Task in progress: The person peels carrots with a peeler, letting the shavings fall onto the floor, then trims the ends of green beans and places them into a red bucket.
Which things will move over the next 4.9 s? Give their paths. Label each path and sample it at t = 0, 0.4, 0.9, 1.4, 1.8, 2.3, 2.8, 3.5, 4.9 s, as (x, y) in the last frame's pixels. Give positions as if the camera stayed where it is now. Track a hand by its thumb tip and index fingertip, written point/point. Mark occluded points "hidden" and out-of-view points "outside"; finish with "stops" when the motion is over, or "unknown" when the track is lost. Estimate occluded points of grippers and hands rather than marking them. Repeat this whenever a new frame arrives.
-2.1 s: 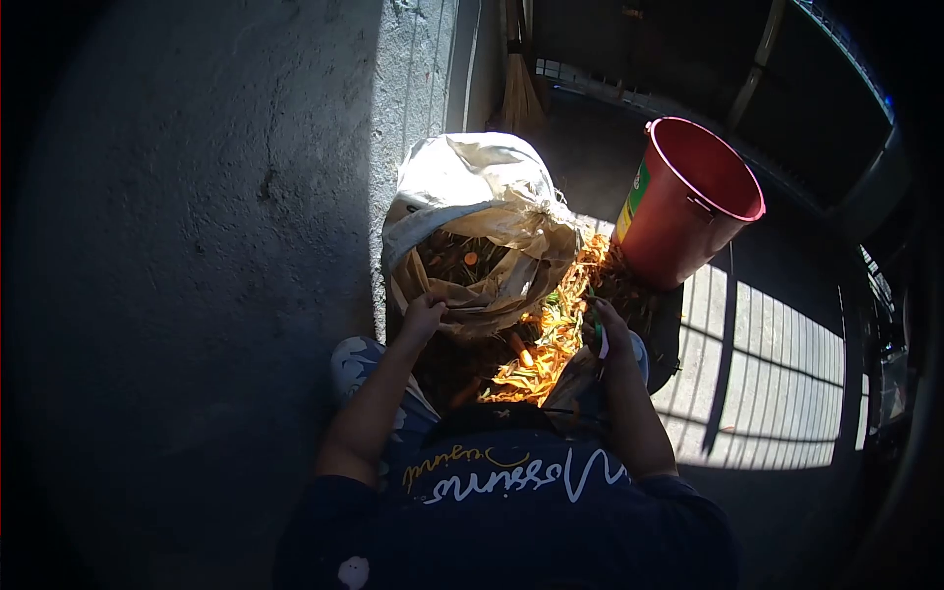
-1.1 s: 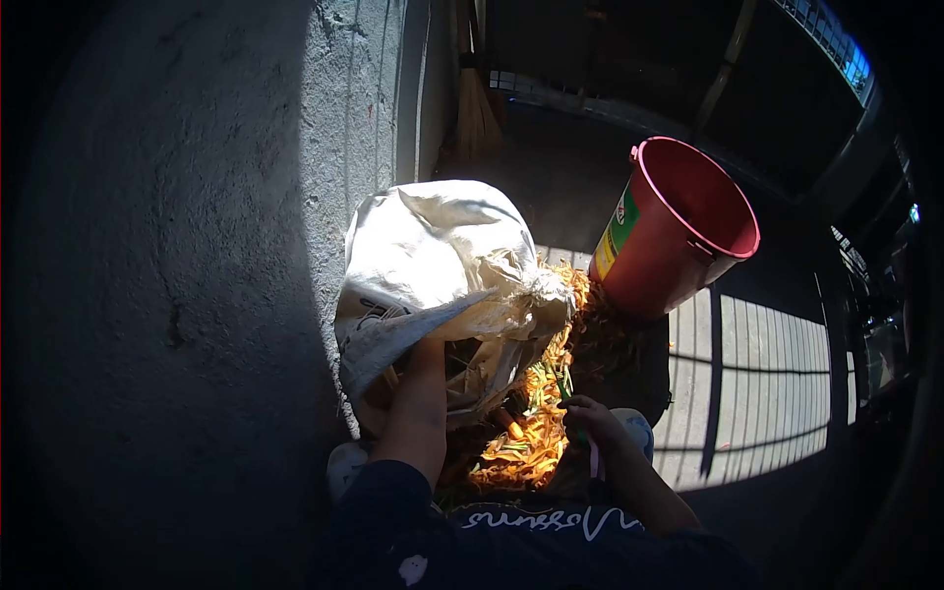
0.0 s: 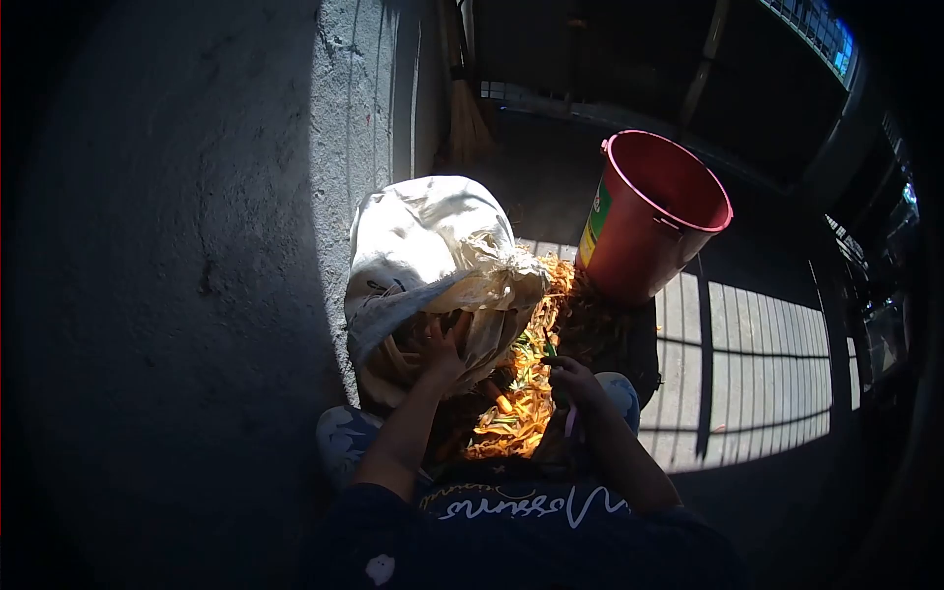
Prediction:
green-handled knife: (550, 348) (572, 338) (498, 395) (516, 375) (531, 394) (492, 418) (482, 422) (491, 392) (534, 316)
pink peeler: (571, 420) (580, 427) (566, 438) (549, 450) hidden hidden hidden hidden (511, 447)
large carrot: hidden (456, 323) (456, 395) (464, 410) (483, 381) (450, 410) (454, 412) (470, 403) (486, 417)
left hand: (464, 355)/(452, 323) (468, 341)/(449, 324) (459, 408)/(451, 393) (473, 417)/(457, 408) (461, 390)/(451, 382) (472, 430)/(460, 396) (469, 441)/(463, 415) (486, 439)/(467, 405) (476, 406)/(503, 410)
right hand: (552, 374)/(546, 360) (573, 368)/(565, 345) (497, 416)/(503, 408) (506, 406)/(505, 404) (508, 405)/(515, 384) (494, 430)/(504, 432) (486, 432)/(496, 437) (482, 425)/(484, 402) (502, 367)/(516, 330)

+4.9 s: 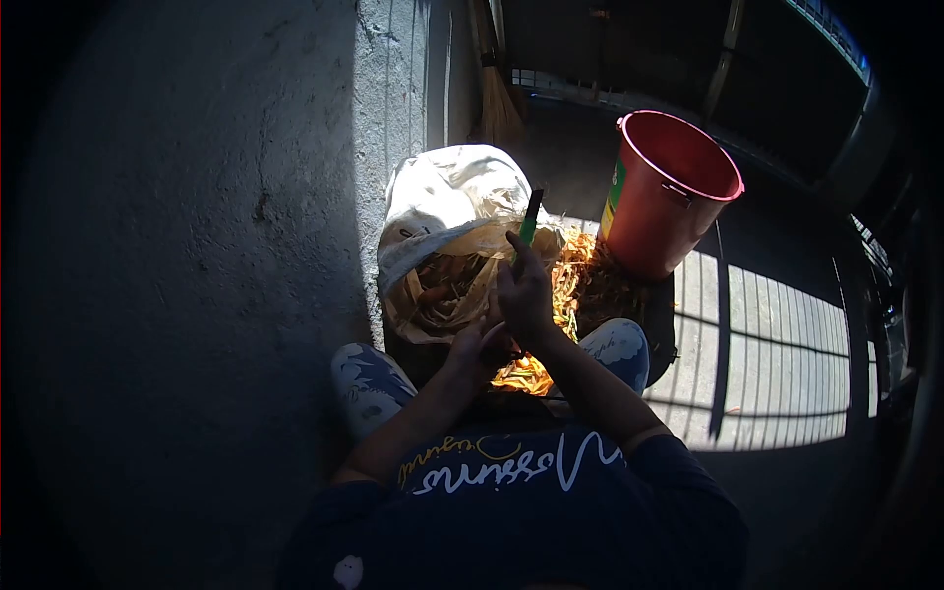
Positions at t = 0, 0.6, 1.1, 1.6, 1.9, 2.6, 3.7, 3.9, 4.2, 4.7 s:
green-handled knife: (529, 223) (596, 226) (589, 230) (530, 230) (525, 235) (548, 227) (527, 237) (591, 228) (568, 228) (530, 236)
pink peeler: (510, 341) (544, 293) (547, 299) (500, 330) (501, 337) (520, 320) (504, 339) (548, 298) (524, 312) (500, 347)
large carrot: (493, 326) (483, 345) (513, 365) (501, 330) (502, 346) (504, 351) (499, 349) (507, 353) (492, 338) (493, 335)
left hand: (485, 314)/(508, 320) (475, 332)/(494, 338) (492, 354)/(509, 350) (488, 316)/(509, 319) (494, 321)/(512, 322) (492, 327)/(515, 331) (489, 320)/(513, 322) (488, 341)/(511, 345) (480, 323)/(503, 327) (484, 324)/(506, 327)
right hand: (504, 265)/(515, 235) (567, 241)/(579, 227) (565, 249)/(577, 230) (507, 271)/(517, 240) (509, 275)/(516, 246) (530, 262)/(537, 238) (510, 278)/(514, 250) (568, 251)/(579, 233) (542, 258)/(554, 233) (509, 282)/(516, 249)

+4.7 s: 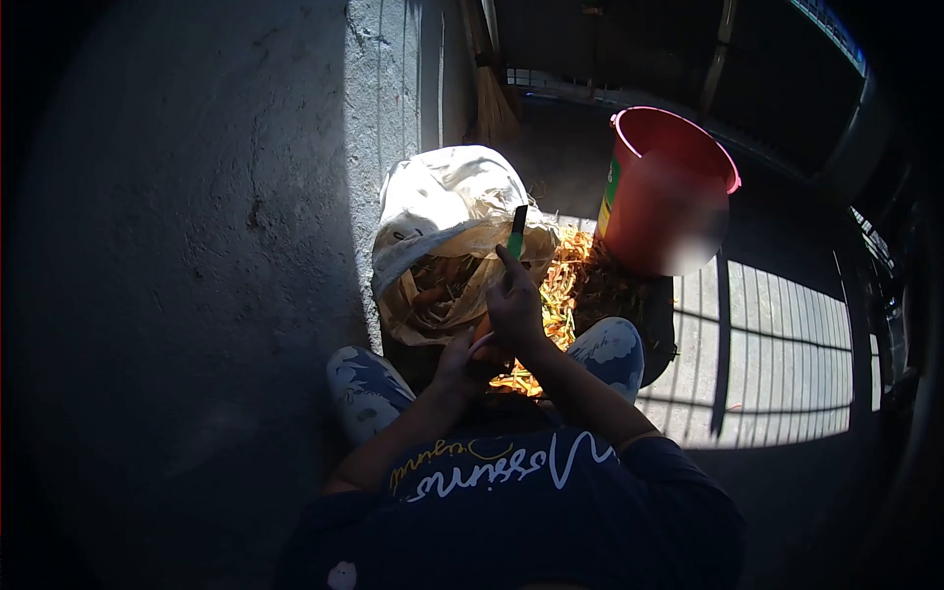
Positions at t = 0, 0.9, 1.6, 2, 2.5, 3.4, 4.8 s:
green-handled knife: (516, 236) (522, 229) (593, 232) (579, 223) (592, 227) (541, 230) (575, 228)
pink peeler: (488, 348) (492, 341) (543, 299) (527, 306) (545, 297) (503, 328) (531, 305)
large carrot: (484, 336) (485, 325) (479, 347) (496, 357) (497, 357) (491, 358) (480, 341)
left hand: (474, 326)/(497, 328) (477, 315)/(499, 314) (461, 339)/(482, 346) (478, 343)/(495, 351) (485, 358)/(488, 352) (480, 337)/(502, 341) (472, 336)/(495, 342)
right hand: (496, 283)/(503, 250) (502, 274)/(509, 245) (568, 254)/(578, 236) (551, 250)/(563, 228) (568, 253)/(578, 233) (515, 270)/(522, 242) (557, 254)/(565, 233)

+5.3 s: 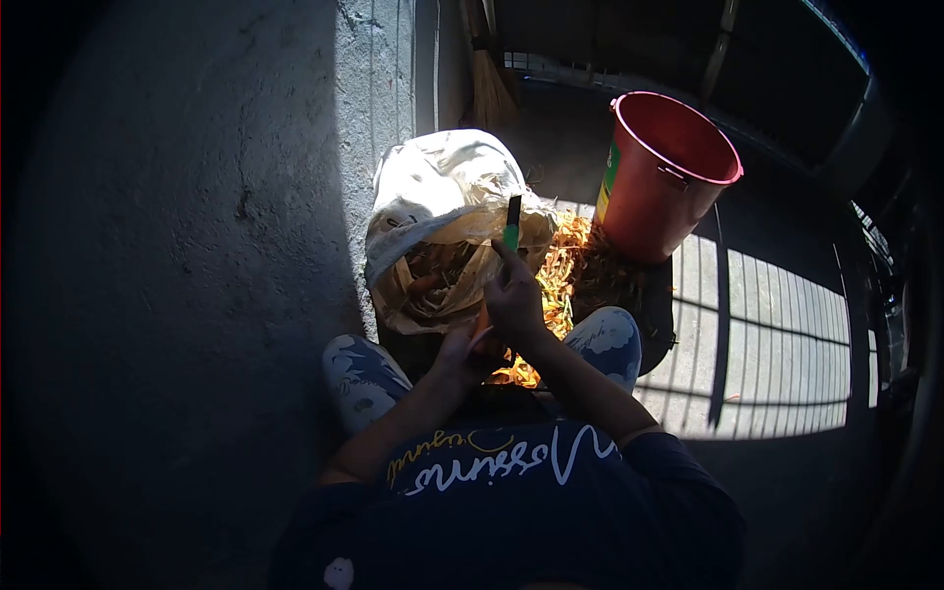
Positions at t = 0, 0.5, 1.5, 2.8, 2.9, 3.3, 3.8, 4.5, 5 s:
green-handled knife: (512, 229) (580, 204) (517, 236) (599, 214) (585, 214) (517, 230) (522, 232) (596, 227) (573, 220)
pink peeler: (485, 341) (538, 287) (499, 347) (551, 288) (539, 301) (490, 344) (498, 348) (546, 296) (535, 301)
large carrot: (482, 326) (491, 350) (493, 352) (489, 359) (479, 347) (487, 335) (496, 354) (489, 342) (503, 360)
left hand: (476, 316)/(497, 321) (478, 341)/(499, 353) (484, 332)/(503, 342) (479, 350)/(489, 360) (474, 342)/(492, 352) (481, 320)/(501, 325) (487, 325)/(505, 330) (482, 329)/(503, 337) (494, 350)/(510, 363)
right hand: (492, 280)/(496, 247) (557, 234)/(563, 215) (505, 281)/(507, 252) (575, 237)/(581, 218) (564, 242)/(569, 221) (496, 280)/(502, 249) (503, 279)/(508, 248) (570, 249)/(578, 231) (551, 245)/(560, 226)

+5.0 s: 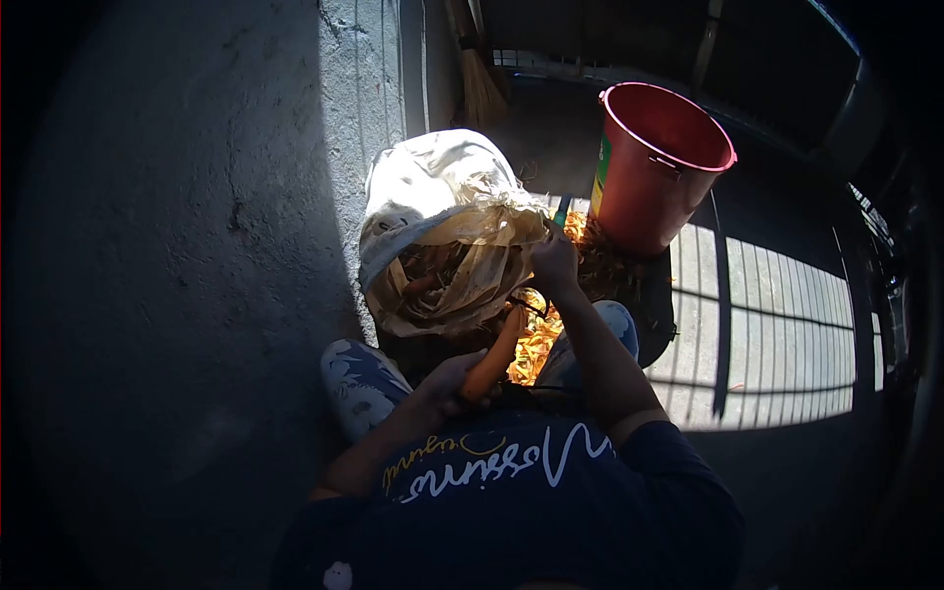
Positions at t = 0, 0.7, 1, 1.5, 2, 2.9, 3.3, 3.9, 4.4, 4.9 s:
green-handled knife: (561, 215) (500, 228) (505, 228) (513, 225) (574, 228) (535, 231) (522, 231) (526, 234) (581, 233) (497, 290)
pink peeler: (527, 298) (476, 340) (488, 333) (494, 336) (534, 297) (504, 320) (495, 333) (497, 333) (537, 297) (543, 348)
large carrot: (494, 358) (474, 326) (482, 354) (475, 346) (477, 355) (482, 352) (482, 342) (480, 342) (482, 356) (475, 333)
left hand: (485, 349)/(501, 362) (466, 325)/(488, 327) (469, 333)/(492, 337) (465, 330)/(488, 336) (462, 344)/(486, 355) (468, 341)/(489, 345) (465, 330)/(488, 336) (460, 328)/(482, 331) (465, 345)/(488, 353) (467, 328)/(490, 333)
right hand: (539, 242)/(548, 221) (483, 277)/(486, 244) (492, 269)/(495, 240) (496, 272)/(500, 241) (547, 249)/(557, 231) (515, 262)/(523, 238) (504, 270)/(512, 244) (505, 271)/(513, 244) (557, 254)/(566, 235) (504, 294)/(498, 299)

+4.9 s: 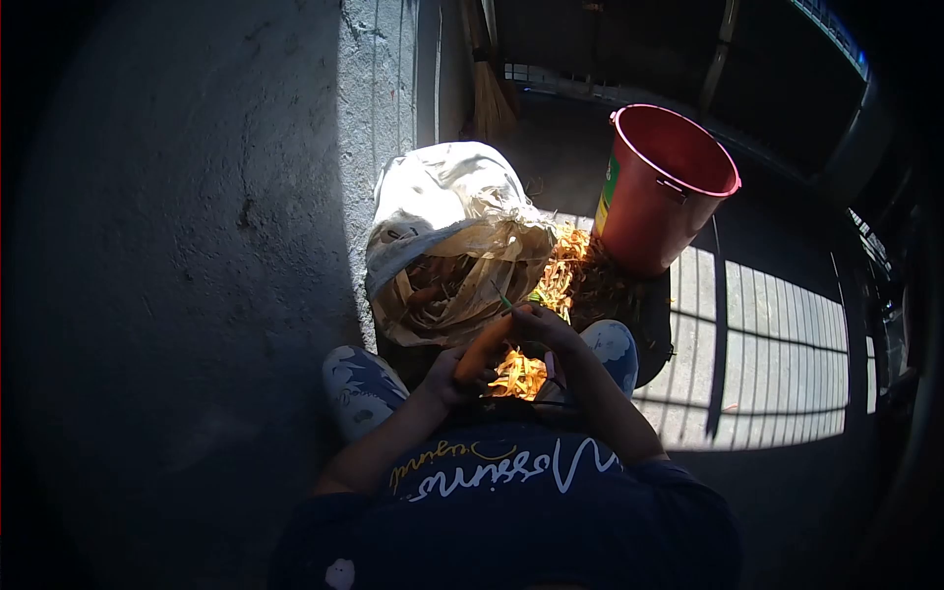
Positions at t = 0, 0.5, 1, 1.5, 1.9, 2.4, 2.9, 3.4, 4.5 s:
green-handled knife: (507, 305) (724, 111) (624, 234) (495, 290) (469, 359) (520, 314) (499, 324) (502, 313) (465, 341)
pink peeler: (550, 364) (664, 158) (612, 307) (542, 377) (541, 384) (540, 391) (523, 395) (535, 385) hidden
large carrot: (484, 347) (671, 118) hidden hidden hidden hidden hidden hidden hidden
carrot with green stem: hidden hidden (415, 280) (429, 316) (431, 348) (445, 339) (422, 334) (434, 326) (432, 340)
left hand: (476, 342)/(499, 348) (432, 297)/(429, 294) (427, 296)/(415, 295) (441, 347)/(441, 318) (433, 368)/(426, 345) (446, 360)/(438, 332) (428, 367)/(435, 340) (441, 359)/(453, 333) (449, 346)/(435, 329)
right hand: (515, 310)/(507, 315) (690, 104)/(704, 104) (606, 259)/(609, 245) (498, 331)/(496, 301) (465, 379)/(475, 373) (503, 336)/(505, 335) (481, 346)/(481, 339) (489, 334)/(495, 333) (464, 359)/(476, 354)

